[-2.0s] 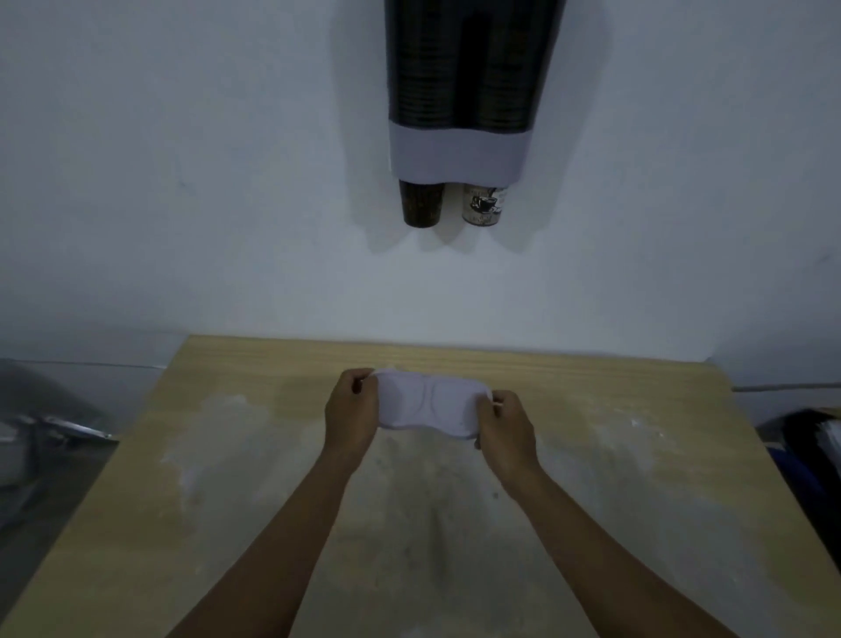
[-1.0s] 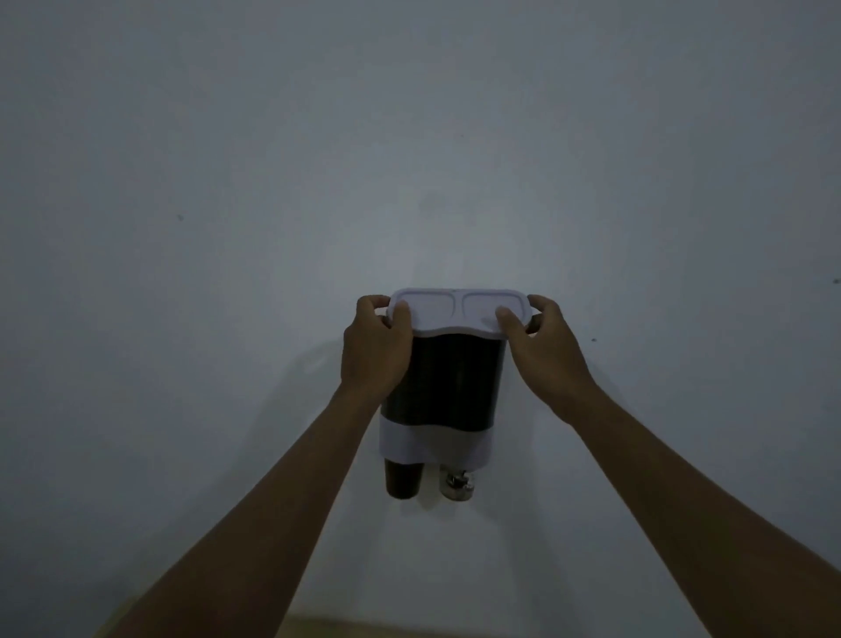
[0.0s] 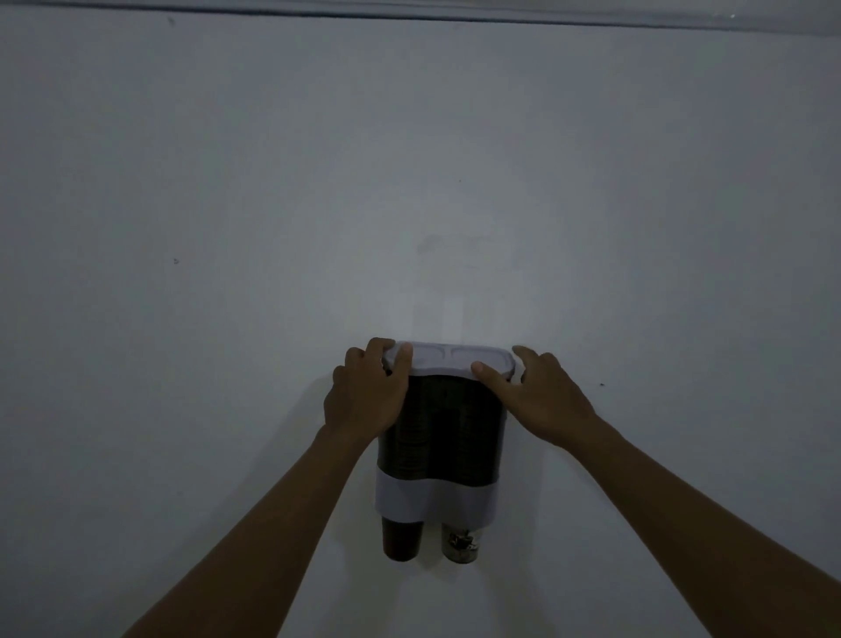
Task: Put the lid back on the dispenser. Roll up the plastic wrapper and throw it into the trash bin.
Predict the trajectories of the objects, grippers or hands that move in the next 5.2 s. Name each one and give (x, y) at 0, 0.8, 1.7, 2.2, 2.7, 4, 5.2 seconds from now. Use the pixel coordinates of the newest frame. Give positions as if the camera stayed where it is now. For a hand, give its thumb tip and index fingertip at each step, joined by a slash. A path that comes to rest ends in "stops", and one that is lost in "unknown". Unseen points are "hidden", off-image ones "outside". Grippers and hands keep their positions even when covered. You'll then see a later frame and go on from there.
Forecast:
left hand: (406, 346)/(392, 343) outside outside outside outside outside outside
right hand: (475, 364)/(504, 350) outside outside outside outside outside outside

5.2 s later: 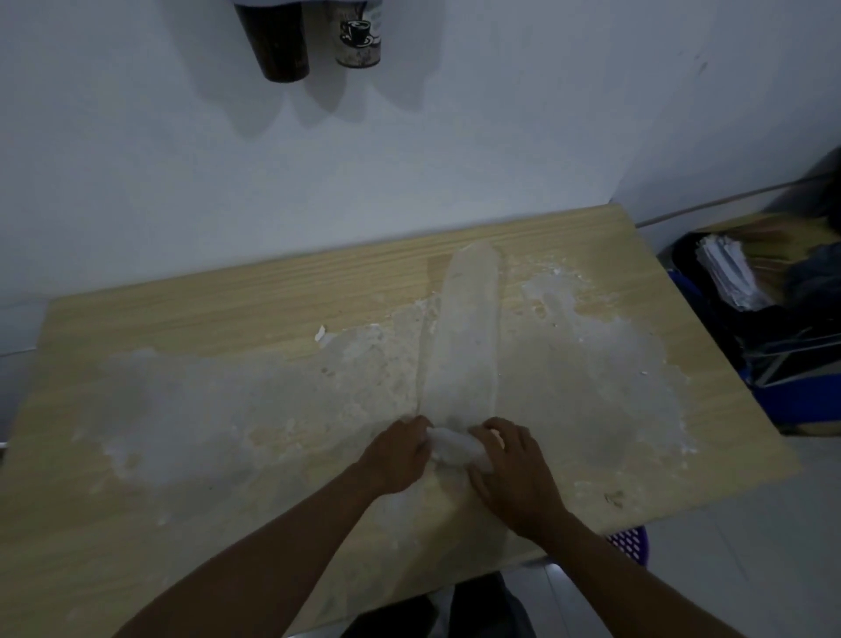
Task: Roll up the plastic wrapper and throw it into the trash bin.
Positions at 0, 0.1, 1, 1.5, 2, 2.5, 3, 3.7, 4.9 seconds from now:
clear plastic wrapper: (463, 358) (464, 357) (473, 371) (472, 381) (478, 398) (472, 415) (464, 431) (460, 426) (413, 385)
left hand: (427, 439)/(425, 436) (427, 437)/(422, 431) (433, 430)/(425, 423) (446, 443)/(437, 427) (439, 432)/(431, 409) (449, 452)/(444, 450) (448, 435)/(433, 442) (457, 421)/(428, 402) (415, 363)/(397, 361)
right hand: (470, 469)/(473, 434) (471, 478)/(467, 443) (474, 478)/(470, 449) (486, 447)/(484, 432) (485, 473)/(476, 459) (475, 485)/(477, 450) (475, 462)/(468, 449) (474, 452)/(470, 437) (420, 407)/(414, 393)

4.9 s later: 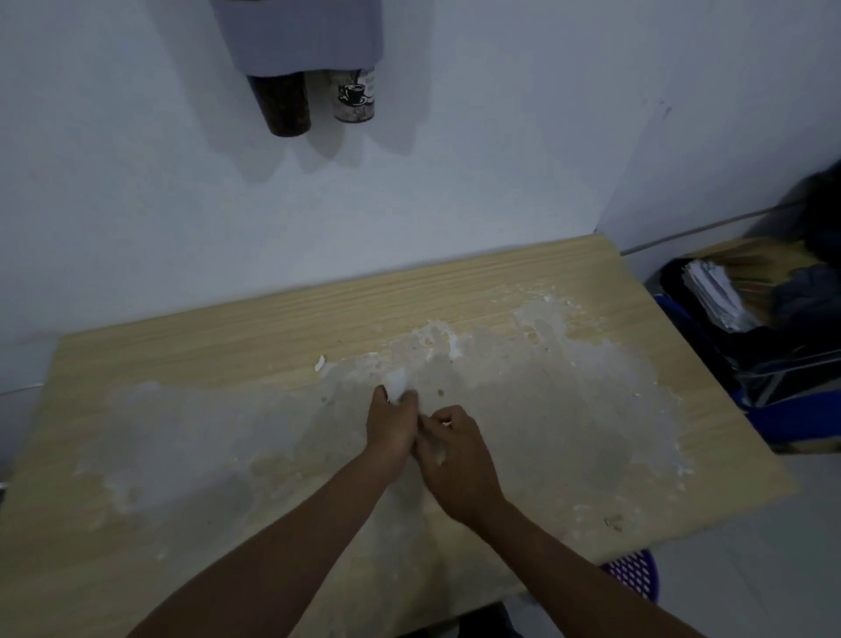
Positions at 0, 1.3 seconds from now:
clear plastic wrapper: (410, 410) (741, 493)
left hand: (412, 390)/(394, 388) (616, 444)/(597, 434)
right hand: (416, 431)/(410, 419) (769, 531)/(766, 521)

